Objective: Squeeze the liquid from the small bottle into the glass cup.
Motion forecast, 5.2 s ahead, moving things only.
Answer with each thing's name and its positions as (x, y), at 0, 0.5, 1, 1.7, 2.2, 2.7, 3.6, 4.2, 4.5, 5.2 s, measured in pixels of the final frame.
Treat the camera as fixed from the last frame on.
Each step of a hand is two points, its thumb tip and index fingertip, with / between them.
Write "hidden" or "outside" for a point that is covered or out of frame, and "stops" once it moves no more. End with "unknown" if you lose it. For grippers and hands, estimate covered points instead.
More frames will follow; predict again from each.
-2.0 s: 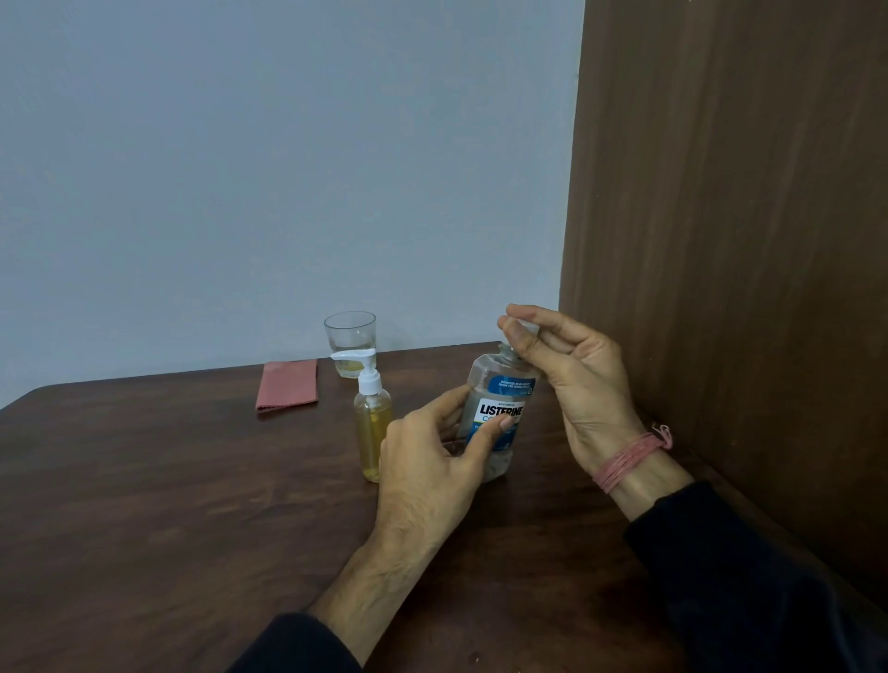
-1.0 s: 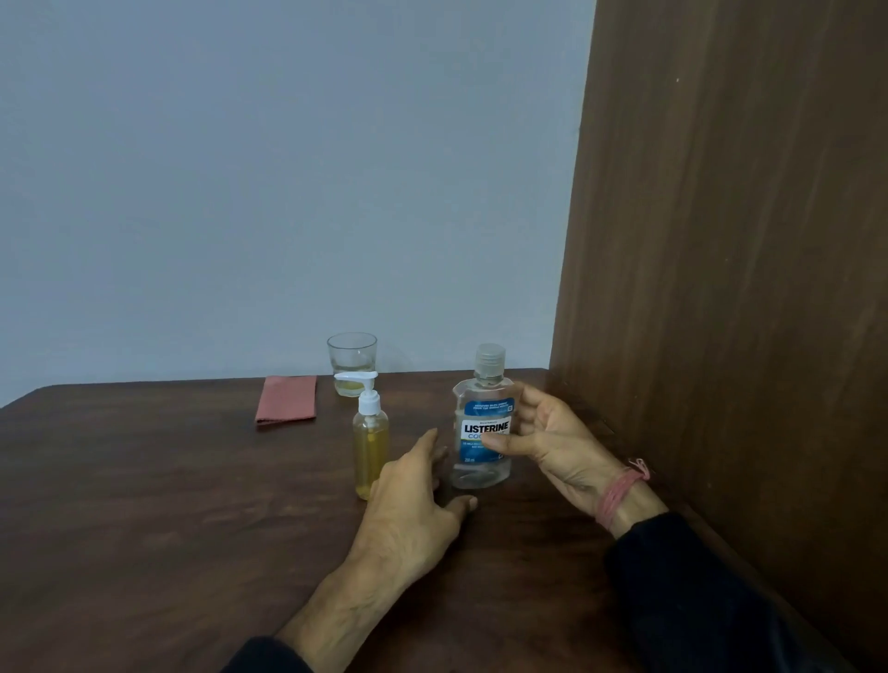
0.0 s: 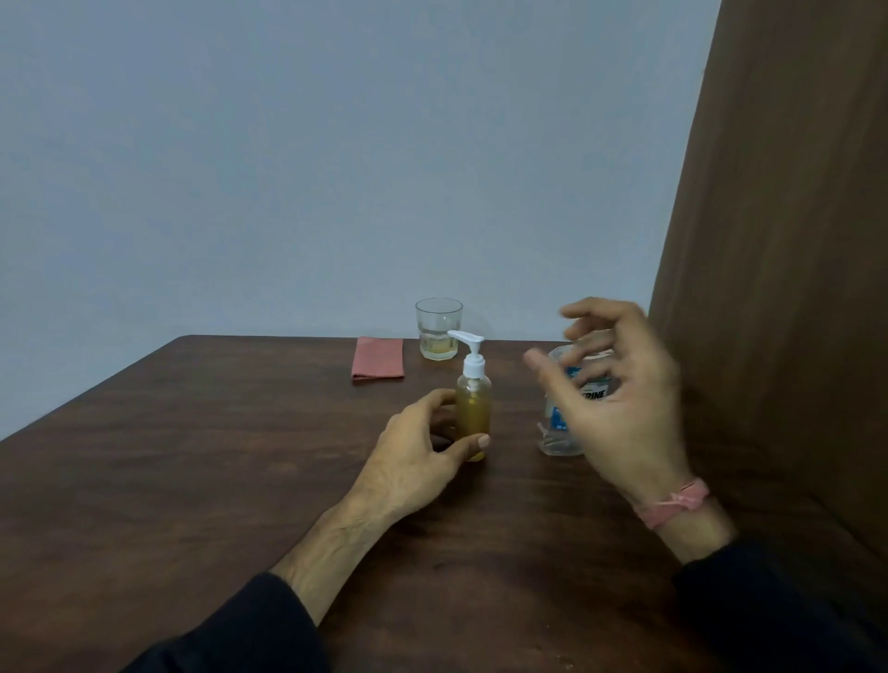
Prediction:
small pump bottle of yellow liquid: (473, 408) (485, 415) (486, 399) (488, 431) (469, 451) (481, 447) (480, 457) (479, 459) (482, 451) (488, 450)
clear glass cup: (438, 329) (438, 329) (438, 323) (412, 405) (397, 426) (400, 423) (405, 435) stops
left hand: (490, 439)/(470, 395) (443, 405)/(445, 385) (466, 336)/(419, 315) (427, 447)/(418, 381) (400, 467)/(401, 388) (403, 467)/(401, 383) (403, 484)/(413, 404) (408, 476)/(409, 389) (409, 471)/(409, 383) (419, 472)/(409, 387)
right hand: (527, 364)/(562, 315) (463, 429)/(491, 326) (464, 419)/(497, 327) (461, 429)/(484, 346) (445, 450)/(438, 382) (453, 446)/(446, 381) (450, 452)/(441, 395) (450, 454)/(438, 397) (454, 446)/(445, 392) (458, 443)/(451, 392)

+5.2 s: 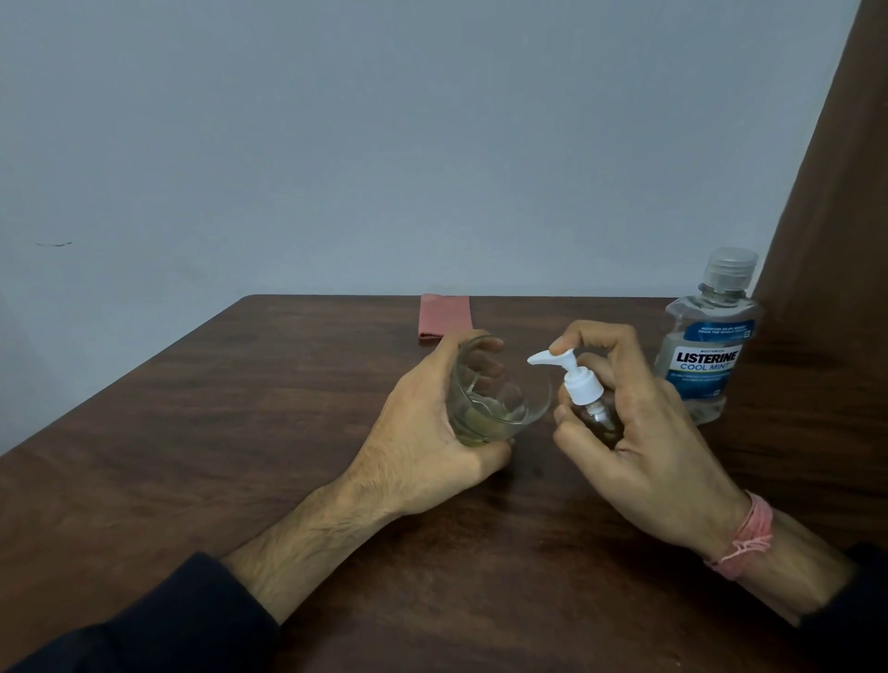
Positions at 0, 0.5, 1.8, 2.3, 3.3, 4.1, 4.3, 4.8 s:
small pump bottle of yellow liquid: (599, 419) (599, 415) (591, 392) (589, 392) (582, 382) stops
clear glass cup: (497, 393) (496, 394) (484, 391) (485, 392) (526, 295) (518, 281) stops
left hand: (508, 440)/(496, 345) (516, 437)/(495, 341) (541, 438)/(471, 323) (473, 406)/(474, 368) (504, 278)/(517, 268) (511, 344)/(541, 313) (556, 433)/(572, 369) (592, 421)/(569, 376)
right hand: (559, 410)/(555, 351) (561, 407)/(562, 349) (572, 392)/(605, 296) (578, 390)/(587, 286) (576, 375)/(581, 284) (580, 377)/(584, 289) (585, 386)/(584, 287) (602, 378)/(578, 280)

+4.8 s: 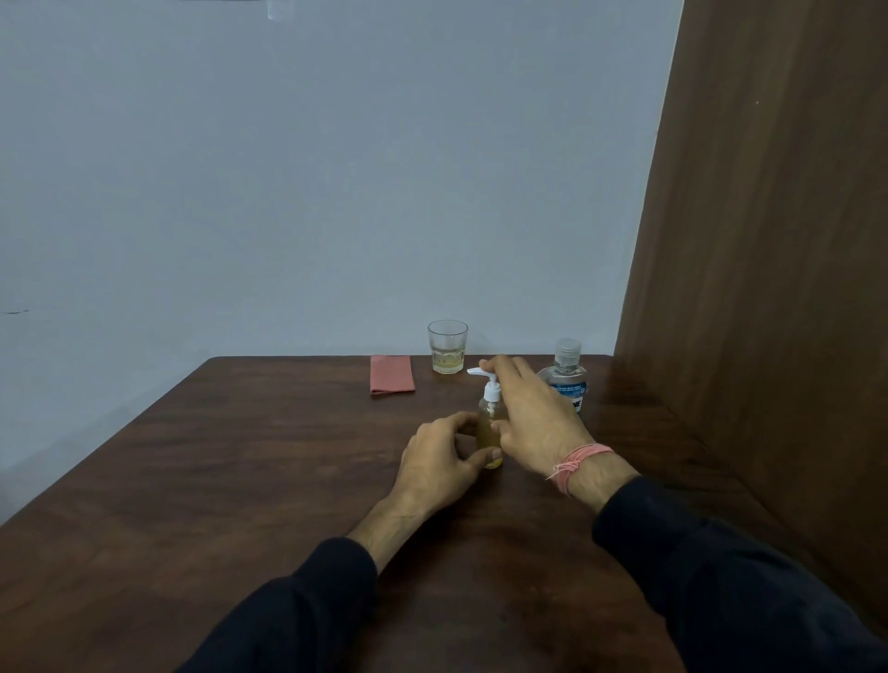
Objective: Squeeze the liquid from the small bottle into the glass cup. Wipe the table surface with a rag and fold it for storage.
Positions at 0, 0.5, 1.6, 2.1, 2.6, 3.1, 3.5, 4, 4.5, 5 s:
clear Listerine mouthwash bottle: (568, 391) (568, 391) (568, 391) (568, 391) (585, 398) (596, 358) (589, 333) stops
small pump bottle of yellow liquid: (490, 426) (494, 408) (516, 339) stops
folded pink cloth: (391, 375) (391, 375) (391, 375) (391, 375) (391, 375) (391, 375) (391, 375) (391, 375) (391, 375) (426, 419)
left hand: (497, 452)/(482, 421) (500, 431)/(486, 401) (521, 360)/(504, 341) (508, 422)/(527, 391) (571, 444)/(560, 415) (585, 397)/(570, 373) (576, 366)/(567, 348) (564, 379)/(554, 360) (409, 393)/(392, 378) (434, 442)/(429, 441)
right hand: (498, 424)/(482, 361) (514, 346)/(494, 352) (538, 305)/(518, 299) (580, 395)/(561, 375) (585, 436)/(578, 407) (598, 391)/(602, 372) (590, 365)/(595, 349) (595, 379)/(606, 357) (533, 430)/(521, 411) (523, 445)/(510, 425)

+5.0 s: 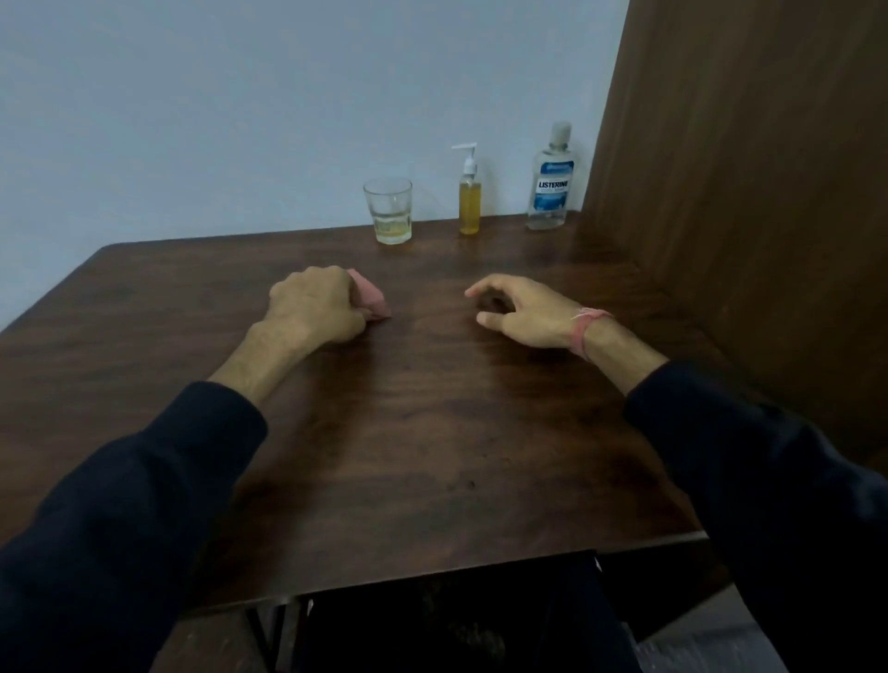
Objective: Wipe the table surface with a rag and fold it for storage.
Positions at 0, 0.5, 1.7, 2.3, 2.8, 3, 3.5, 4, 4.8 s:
folded pink cloth: (366, 296) (461, 361) (557, 381) (505, 323) (484, 389) (532, 313) (431, 416) (418, 342) (301, 447)
left hand: (376, 320)/(369, 318) (431, 314)/(417, 319) (422, 289)/(402, 330) (417, 288)/(404, 322) (411, 293)/(405, 313) (412, 286)/(401, 319) (360, 246)/(346, 300) (334, 233)/(337, 292) (308, 230)/(319, 289)
right hand: (474, 314)/(459, 293) (440, 381)/(454, 333) (577, 395)/(558, 351) (536, 341)/(514, 295) (526, 387)/(499, 341) (553, 317)/(526, 287) (468, 431)/(429, 389) (423, 357)/(392, 331) (317, 462)/(292, 425)

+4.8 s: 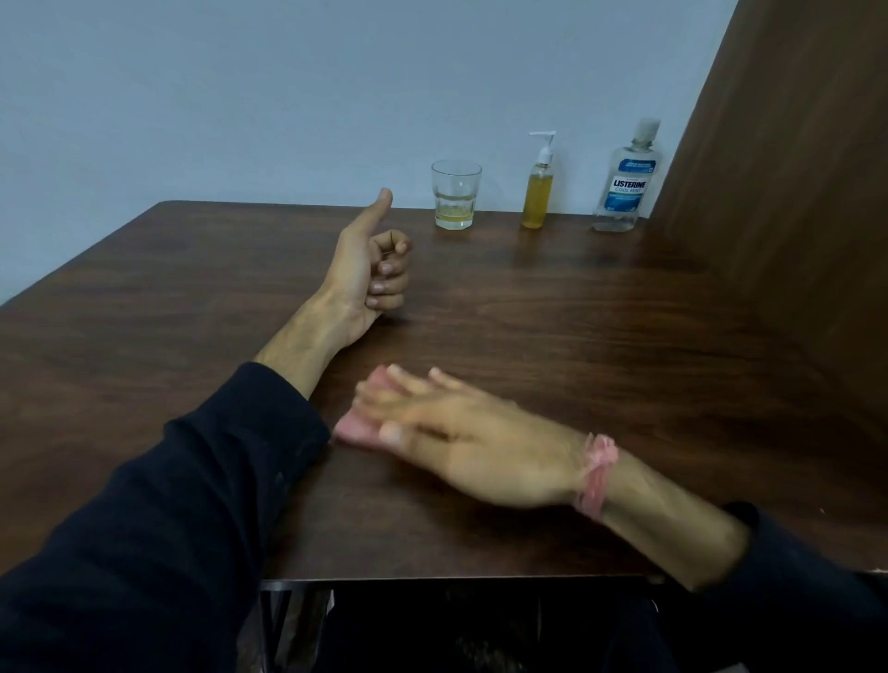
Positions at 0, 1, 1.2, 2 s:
folded pink cloth: (364, 420) (427, 383) (449, 317) (400, 229)
left hand: (388, 194)/(392, 257) (399, 206)/(417, 253) (426, 220)/(440, 255) (391, 237)/(385, 224)
right hand: (387, 438)/(357, 395) (422, 341)/(427, 324) (472, 299)/(475, 285) (408, 251)/(414, 212)

